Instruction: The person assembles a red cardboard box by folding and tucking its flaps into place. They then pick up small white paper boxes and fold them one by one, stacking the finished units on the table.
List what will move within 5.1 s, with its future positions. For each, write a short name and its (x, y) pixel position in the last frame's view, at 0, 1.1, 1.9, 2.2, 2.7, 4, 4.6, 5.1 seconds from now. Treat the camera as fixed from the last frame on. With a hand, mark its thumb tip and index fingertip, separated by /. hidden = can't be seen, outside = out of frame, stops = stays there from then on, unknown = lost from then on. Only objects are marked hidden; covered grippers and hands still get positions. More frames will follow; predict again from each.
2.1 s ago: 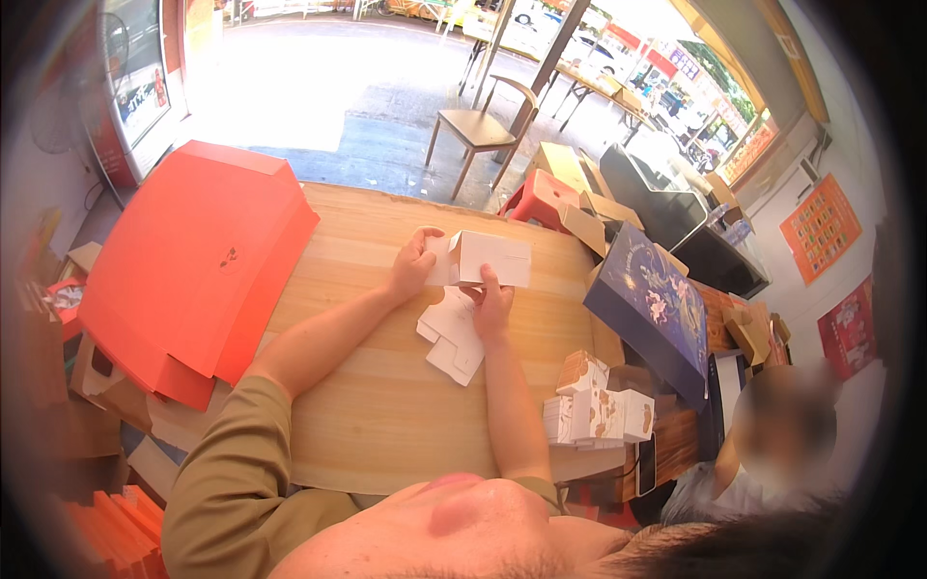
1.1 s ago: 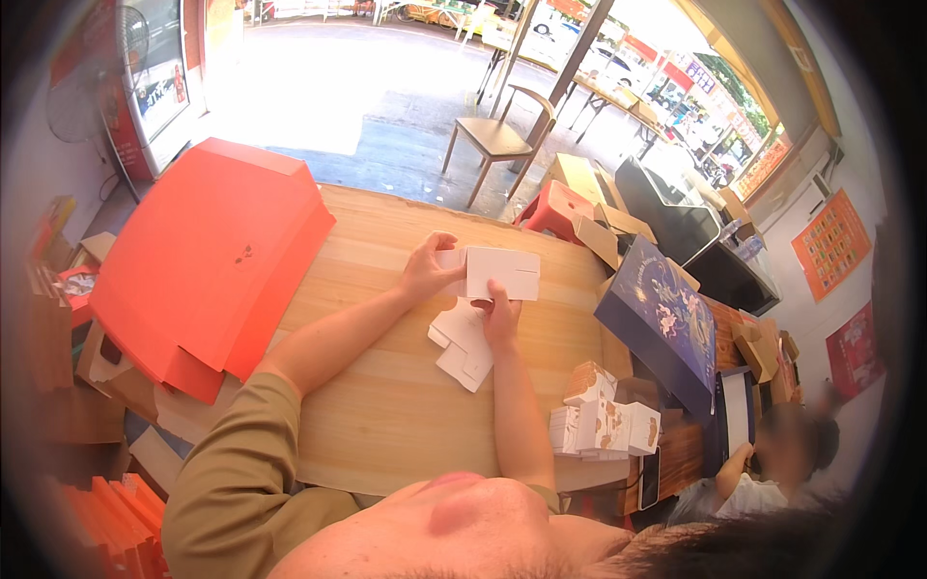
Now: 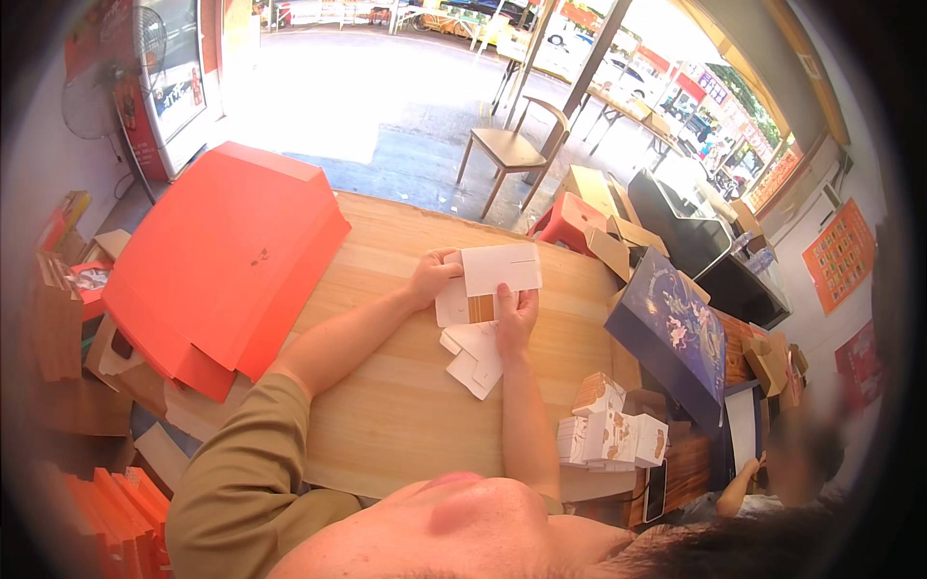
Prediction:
small white paper box: (497, 272) (494, 288) (475, 292) (461, 317) stops
small white paper box: (611, 437) (611, 437) (611, 437) (611, 437) (588, 372) (492, 273) (486, 278) (483, 279)
left hand: (465, 267)/(474, 265) (483, 313)/(498, 287) (467, 328)/(456, 306) (552, 409)/(563, 372) (554, 393)/(585, 338) (471, 286)/(466, 257) (466, 278)/(462, 264) (466, 271)/(467, 261)
right hand: (505, 284)/(516, 267) (512, 299)/(529, 273) (492, 279)/(490, 264) (491, 279)/(487, 264) (488, 276)/(482, 261) (495, 278)/(495, 269) stops

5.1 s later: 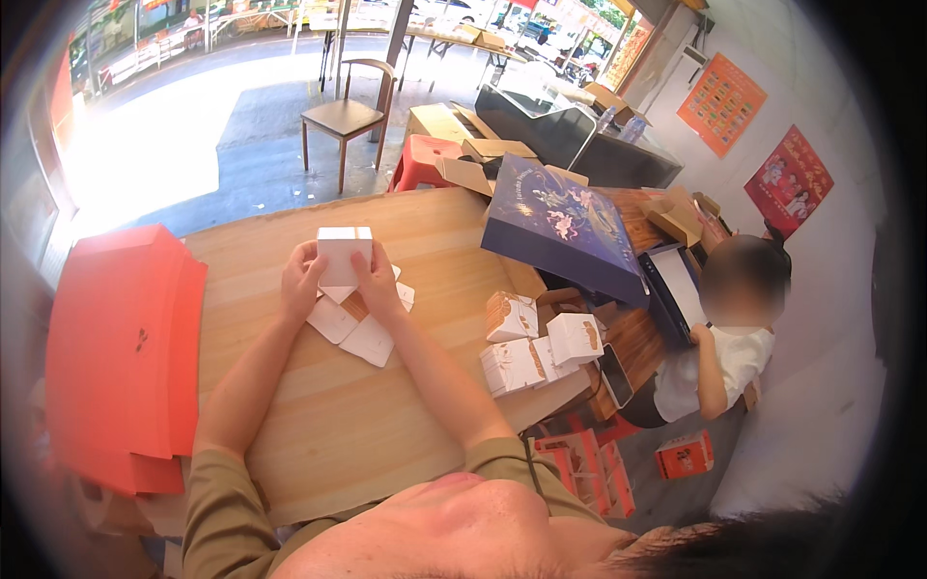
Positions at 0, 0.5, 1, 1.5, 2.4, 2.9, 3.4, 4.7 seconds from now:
small white paper box: (345, 256) (338, 256) (338, 244) (328, 234) (364, 248) stops
left hand: (324, 256)/(323, 246) (305, 251)/(296, 251) (298, 246)/(282, 231) (323, 266)/(321, 242) (327, 251)/(328, 243) (337, 265)/(325, 231) (325, 264)/(321, 239) (322, 290)/(328, 247)

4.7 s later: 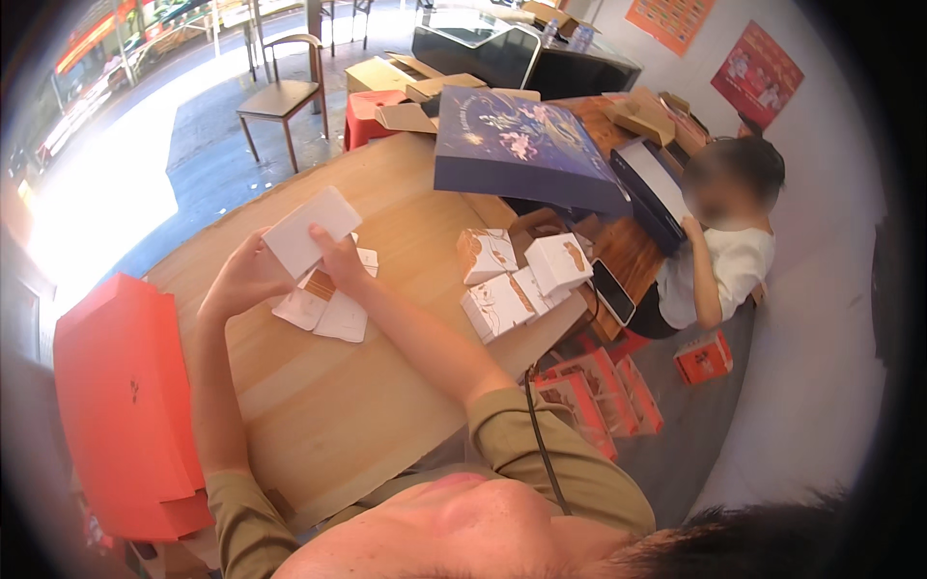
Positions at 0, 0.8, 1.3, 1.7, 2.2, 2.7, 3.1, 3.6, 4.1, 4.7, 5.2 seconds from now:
small white paper box: (310, 233) (300, 233) (290, 265) (306, 260) (296, 292) stops
small white paper box: (497, 305) (497, 305) (497, 305) (497, 305) (497, 305) (505, 310) (265, 230) (287, 231) (282, 238) (293, 235) (302, 238)
left hand: (286, 280)/(281, 234) (265, 256)/(269, 242) (278, 264)/(272, 225) (305, 283)/(298, 244) (416, 310)/(408, 265) (497, 335)/(490, 295) (255, 257)/(256, 232) (264, 256)/(263, 232) (283, 260)/(260, 232) (296, 259)/(273, 227) (304, 260)/(273, 236)
right hand: (314, 225)/(308, 220) (299, 235)/(301, 227) (305, 248)/(307, 221) (284, 261)/(276, 232) (286, 267)/(271, 240) (289, 260)/(274, 241) (291, 243)/(277, 232) (291, 238)/(294, 218) (305, 228)/(308, 212) (326, 216)/(292, 220) (326, 224)/(307, 211)

